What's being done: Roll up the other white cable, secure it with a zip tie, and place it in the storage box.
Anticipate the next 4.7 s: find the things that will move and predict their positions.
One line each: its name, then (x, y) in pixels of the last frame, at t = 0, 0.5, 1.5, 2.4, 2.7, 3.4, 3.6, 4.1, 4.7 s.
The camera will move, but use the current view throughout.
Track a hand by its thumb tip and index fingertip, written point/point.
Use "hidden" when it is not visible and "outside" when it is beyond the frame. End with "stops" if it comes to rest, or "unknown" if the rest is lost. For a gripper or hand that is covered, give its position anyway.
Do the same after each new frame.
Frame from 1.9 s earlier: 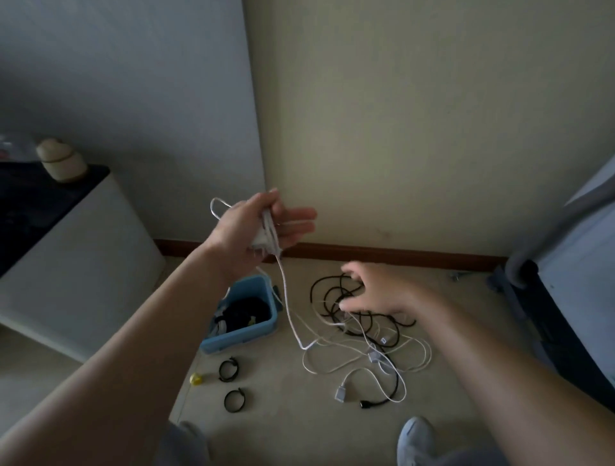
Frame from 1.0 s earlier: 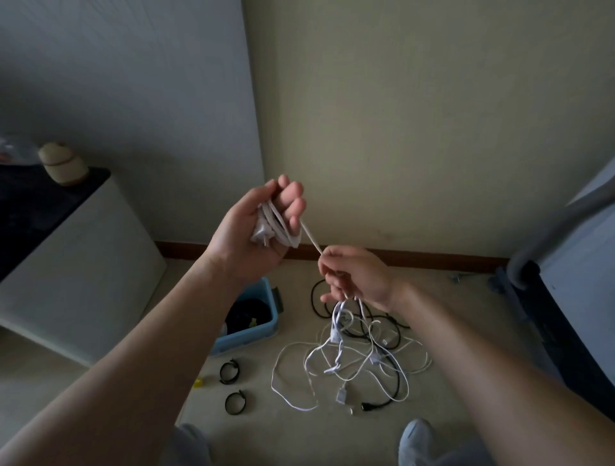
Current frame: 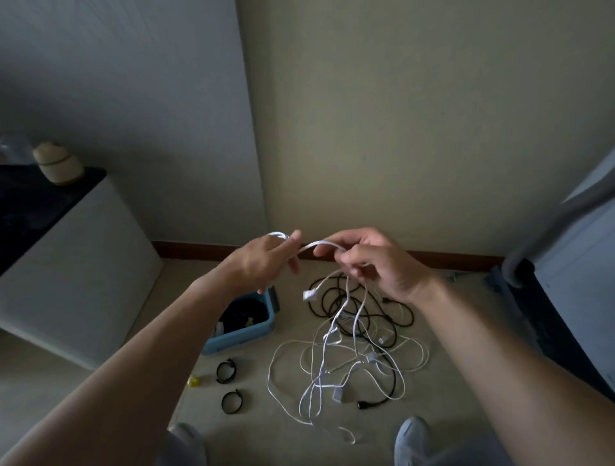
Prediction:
white power cable: (309, 246) (307, 250) (313, 259) (315, 264) (315, 257) (311, 256) (288, 260) (260, 216) (243, 200)
left hand: (305, 230)/(296, 270) (310, 243)/(299, 278) (314, 241)/(297, 271) (334, 267)/(304, 297) (315, 242)/(292, 271) (310, 231)/(299, 259) (318, 222)/(314, 258) (242, 171)/(278, 173) (258, 189)/(278, 202)
right hand: (338, 261)/(315, 256) (351, 232)/(340, 237) (316, 266)/(306, 284) (353, 233)/(351, 218) (342, 258)/(331, 241) (327, 238)/(331, 250) (345, 205)/(344, 227) (311, 267)/(311, 282) (286, 289)/(277, 297)

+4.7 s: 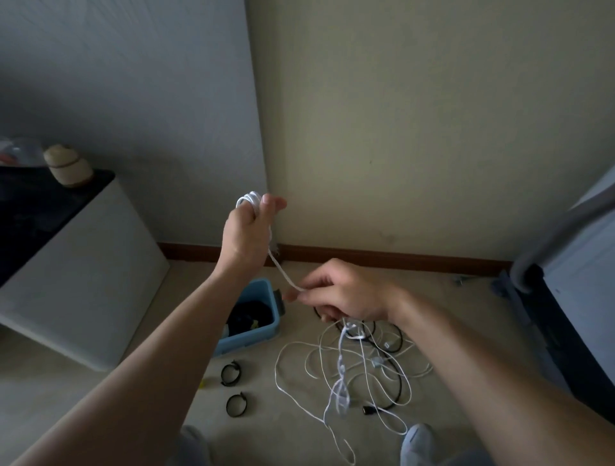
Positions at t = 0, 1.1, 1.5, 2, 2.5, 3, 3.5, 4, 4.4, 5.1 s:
white power cable: (252, 204) (308, 232) (283, 229) (273, 205) (294, 241) (313, 249) (271, 227) (252, 214) (272, 208) (313, 262)
left hand: (267, 193)/(286, 206) (293, 198)/(288, 224) (274, 181)/(308, 191) (296, 200)/(303, 217) (322, 237)/(299, 269) (330, 249)/(315, 281) (247, 176)/(259, 193) (231, 177)/(261, 181) (291, 215)/(302, 217) (325, 272)/(316, 292)
right hand: (295, 293)/(286, 301) (338, 242)/(349, 261) (329, 279)/(330, 294) (329, 292)/(314, 301) (338, 228)/(343, 265) (356, 224)/(356, 243) (329, 255)/(329, 273) (308, 282)/(288, 279) (313, 266)/(291, 279) (325, 258)/(337, 253)

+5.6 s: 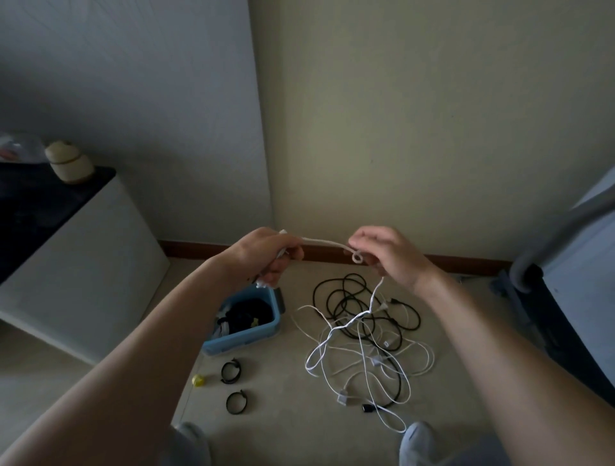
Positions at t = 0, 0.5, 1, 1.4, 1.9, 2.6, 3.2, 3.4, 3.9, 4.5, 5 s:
white power cable: (296, 242) (300, 280) (298, 230) (271, 221) (234, 212) (313, 254) (296, 246) (284, 242) (264, 224) (250, 210) (314, 269)
left hand: (300, 238)/(298, 259) (315, 271)/(305, 302) (289, 205)/(298, 212) (262, 181)/(285, 179) (221, 180)/(236, 182) (327, 227)/(332, 275) (318, 236)/(328, 243) (309, 221)/(320, 218) (263, 189)/(282, 182) (274, 213)/(266, 224) (322, 237)/(332, 293)
right hand: (347, 240)/(351, 254) (385, 214)/(379, 222) (349, 236)/(345, 251) (329, 259)/(333, 280) (310, 277)/(293, 292) (352, 214)/(338, 230) (333, 241)/(338, 268) (334, 250)/(338, 275) (324, 281)/(323, 306) (307, 303)/(291, 314) (363, 239)/(356, 248)

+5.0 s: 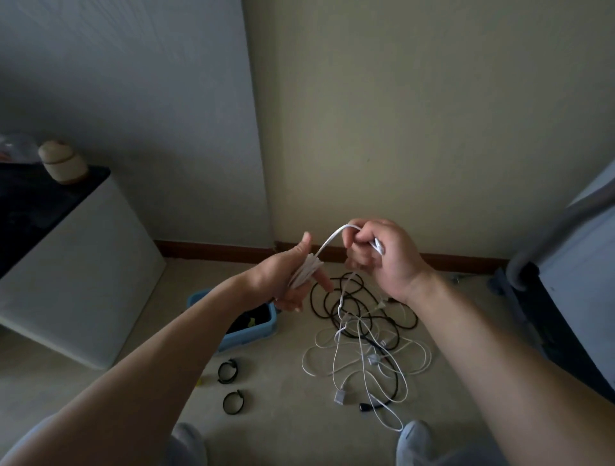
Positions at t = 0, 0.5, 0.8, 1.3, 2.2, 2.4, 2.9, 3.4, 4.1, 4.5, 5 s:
white power cable: (307, 268) (310, 258) (314, 268) (271, 238) (261, 217) (290, 241) (311, 253) (296, 231) (226, 222) (238, 204) (305, 247)
left hand: (316, 237)/(326, 292) (314, 247)/(310, 266) (318, 259)/(312, 280) (261, 193)/(270, 204) (286, 225)/(292, 242) (304, 245)/(300, 270) (318, 237)/(311, 264) (275, 195)/(277, 215) (210, 192)/(226, 193) (263, 206)/(273, 218) (326, 241)/(314, 274)
right hand: (357, 238)/(349, 247) (364, 213)/(361, 220) (366, 216)/(378, 226) (321, 263)/(322, 283) (299, 270)/(295, 289) (324, 246)/(318, 260) (332, 236)/(337, 252) (336, 243)/(338, 267) (316, 279)/(318, 287) (319, 247)/(302, 258) (350, 216)/(339, 223)

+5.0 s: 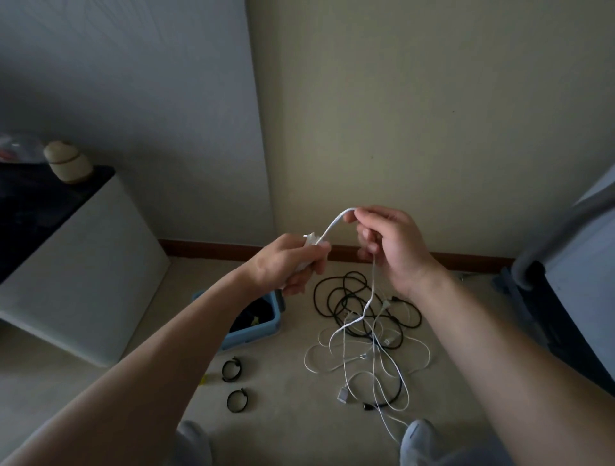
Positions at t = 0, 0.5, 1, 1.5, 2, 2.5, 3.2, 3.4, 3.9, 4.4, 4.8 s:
white power cable: (309, 245) (306, 235) (266, 215) (241, 210) (311, 255) (322, 250) (282, 216) (261, 213) (266, 208) (316, 250) (313, 236)
left hand: (330, 239)/(318, 272) (289, 193)/(297, 218) (256, 182)/(261, 180) (240, 183)/(247, 191) (318, 216)/(328, 269) (320, 215)/(315, 245) (258, 174)/(279, 189) (246, 178)/(255, 183) (292, 220)/(293, 233) (334, 233)/(325, 263) (303, 200)/(308, 222)
right hand: (354, 214)/(343, 222) (329, 246)/(326, 268) (329, 252)/(329, 270) (320, 250)/(311, 279) (341, 219)/(333, 239) (342, 222)/(344, 242) (331, 261)/(329, 280) (324, 267)/(329, 284) (322, 239)/(316, 257) (356, 208)/(362, 223) (340, 242)/(330, 240)

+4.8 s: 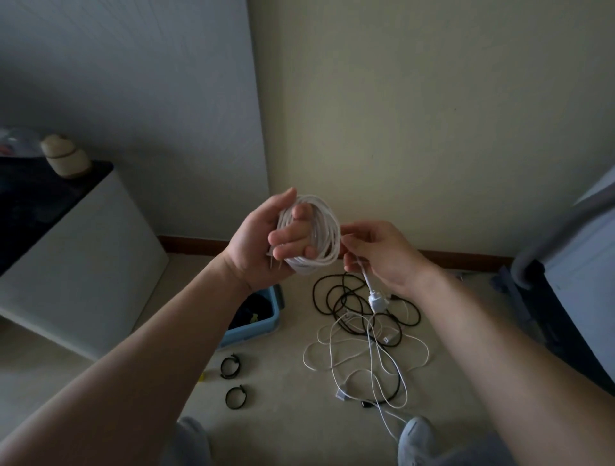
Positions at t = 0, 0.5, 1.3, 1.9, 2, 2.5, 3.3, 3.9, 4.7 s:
white power cable: (313, 233) (277, 220) (307, 232) (242, 272) (226, 292) (200, 340) (164, 363) (180, 317) (256, 245)
yellow cable tie: (203, 376) (203, 376) (203, 376) (203, 376) (203, 376) (198, 375) (193, 373) (212, 346) (277, 253)
left hand: (304, 197)/(309, 219) (255, 180)/(269, 194) (321, 223)/(316, 257) (263, 270)/(259, 294) (250, 292)/(244, 317) (218, 342)/(208, 356) (181, 360)/(173, 367) (198, 302)/(195, 318) (278, 226)/(278, 253)
right hand: (341, 239)/(331, 237) (331, 255)/(328, 270) (319, 228)/(313, 244) (271, 284)/(265, 286) (259, 299)/(252, 303) (245, 370)/(241, 368) (193, 393)/(196, 384) (201, 332)/(204, 327) (291, 242)/(297, 236)

